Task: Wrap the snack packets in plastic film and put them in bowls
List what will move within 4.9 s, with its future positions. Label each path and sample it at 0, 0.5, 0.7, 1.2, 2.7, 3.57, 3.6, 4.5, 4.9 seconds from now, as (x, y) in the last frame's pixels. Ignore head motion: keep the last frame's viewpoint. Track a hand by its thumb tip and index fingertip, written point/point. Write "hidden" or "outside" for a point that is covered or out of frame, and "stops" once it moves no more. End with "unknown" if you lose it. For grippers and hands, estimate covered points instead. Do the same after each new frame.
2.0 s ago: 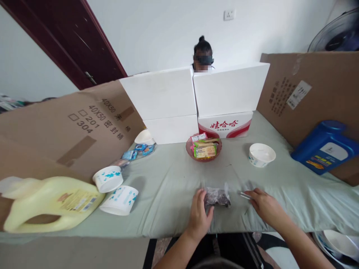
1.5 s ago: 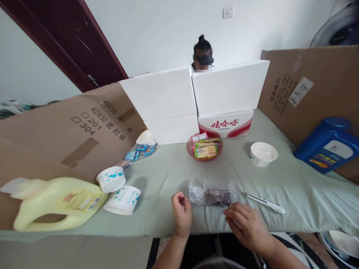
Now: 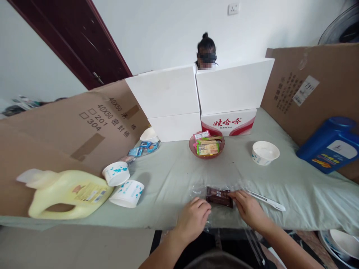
dark brown snack packet: (219, 197) (217, 195) (208, 170) (211, 143) (213, 149) stops
clear plastic film: (218, 205) (218, 203) (211, 201) (209, 201) (217, 199) (213, 193) (212, 193) (202, 193) (202, 193)
white paper bowl with blue print: (127, 194) (127, 194) (127, 194) (127, 194) (127, 194) (127, 194) (127, 194) (146, 188) (146, 184)
left hand: (209, 210)/(212, 211) (213, 200)/(219, 187) (207, 177)/(209, 163) (209, 151)/(209, 145) (195, 208)/(196, 212) (188, 186)/(188, 184) (188, 186)/(187, 182) (152, 199)/(148, 180) (130, 183)/(134, 180)
right hand: (235, 197)/(228, 197) (234, 191)/(224, 183) (233, 190)/(224, 183) (232, 189)/(224, 183) (241, 198)/(237, 194) (239, 187)/(239, 188) (239, 186)/(239, 187) (219, 197)/(216, 184) (219, 197)/(216, 184)

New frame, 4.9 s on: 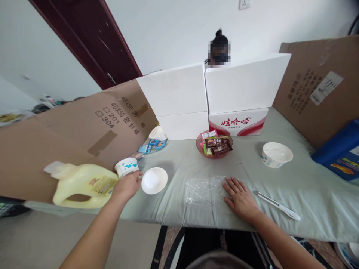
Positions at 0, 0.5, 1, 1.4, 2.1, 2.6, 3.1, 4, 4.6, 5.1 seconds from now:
clear plastic film: (208, 192) (208, 192) (208, 192) (217, 193) (221, 203) (223, 205) (225, 204) (222, 205) (218, 199) (218, 197)
white paper bowl with blue print: (154, 181) (165, 177) (131, 189) stops
left hand: (140, 178)/(143, 176) (167, 183)/(167, 174) (136, 190)/(128, 187) (193, 179)/(194, 174) (198, 186)/(199, 187) (199, 188)/(200, 187) (233, 217)/(235, 197) (202, 213)/(205, 204) (191, 199)/(192, 201) (193, 190)/(193, 194)
right hand: (225, 198)/(223, 184) (226, 197)/(223, 184) (230, 193)/(227, 185) (243, 179)/(242, 177) (250, 190)/(250, 190) (254, 196)/(253, 195) (256, 194)/(255, 190) (253, 240)/(243, 217) (249, 205)/(246, 206) (244, 194)/(244, 195)

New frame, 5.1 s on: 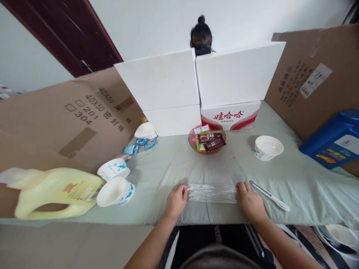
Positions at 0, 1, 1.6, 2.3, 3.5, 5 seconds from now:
clear plastic film: (212, 193) (212, 194) (217, 199) (214, 192) (208, 183) (215, 177)
left hand: (187, 188)/(187, 192) (219, 212)/(216, 190) (229, 227)/(235, 225) (208, 185)/(208, 181) (202, 187)/(203, 173) (192, 179)/(194, 180)
right hand: (238, 188)/(238, 189) (239, 191)/(240, 193) (231, 204)/(221, 200) (224, 204)/(218, 199) (212, 186)/(211, 188) (220, 169)/(221, 174)

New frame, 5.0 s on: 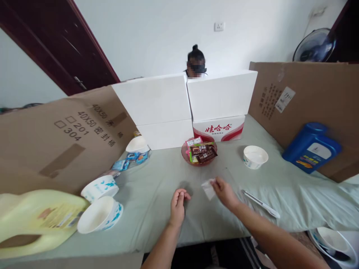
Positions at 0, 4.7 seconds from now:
left hand: (185, 192)/(188, 194) (173, 175)/(176, 170)
right hand: (213, 180)/(214, 186) (236, 214)/(235, 205)

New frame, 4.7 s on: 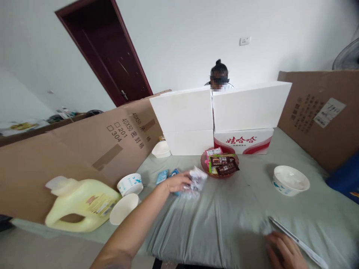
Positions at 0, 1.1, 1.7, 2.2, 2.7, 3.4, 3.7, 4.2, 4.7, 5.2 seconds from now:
white utility knife: (297, 241) (290, 235) (264, 229) (314, 242) stops
brown and white snack packet: (194, 183) (231, 219) (230, 218) (228, 219) (232, 222) (238, 226) (242, 227) (229, 219) (238, 223) (206, 151)
clear plastic film: (192, 185) (231, 219) (230, 218) (227, 220) (240, 231) (240, 231) (236, 237) (234, 230) (233, 237) (227, 221)
left hand: (193, 184)/(196, 179) (230, 233)/(238, 222) (228, 232)/(230, 224) (202, 220)/(205, 217) (208, 242)/(215, 245) (233, 242)/(236, 212) (242, 240)/(246, 211) (226, 230)/(230, 205) (238, 236)/(242, 206) (212, 157)/(204, 144)
right hand: (263, 245)/(262, 233) (286, 233)/(282, 225) (266, 230)/(255, 224) (250, 231)/(247, 217) (279, 251)/(272, 251) (251, 249)/(251, 236) (244, 246)/(249, 215) (244, 243)/(246, 217) stops

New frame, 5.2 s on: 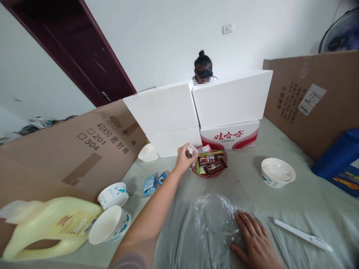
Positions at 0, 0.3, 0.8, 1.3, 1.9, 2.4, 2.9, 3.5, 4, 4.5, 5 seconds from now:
brown and white snack packet: (191, 152) (202, 152) (199, 153) stops
clear plastic film: (217, 222) (216, 221) (215, 220) (232, 233) (227, 229) (219, 229) (220, 234) (216, 216) (221, 215) (219, 217) (219, 218)
left hand: (197, 157)/(190, 144) (207, 147)/(205, 146) (215, 246)/(216, 225) outside/(219, 267) (216, 247)/(216, 228) outside/(199, 250) (189, 233)/(192, 238) (189, 214)/(191, 213) (226, 235)/(225, 211) (208, 232)/(206, 208) (187, 245)/(194, 244)
right hand: (234, 243)/(236, 216) (235, 242)/(235, 216) (236, 240)/(238, 215) (215, 241)/(211, 222) (232, 241)/(226, 229) outside/(241, 242) (255, 243)/(249, 246) (241, 202)/(242, 204) (248, 199)/(252, 198) (234, 219)/(234, 198) (257, 234)/(250, 229)

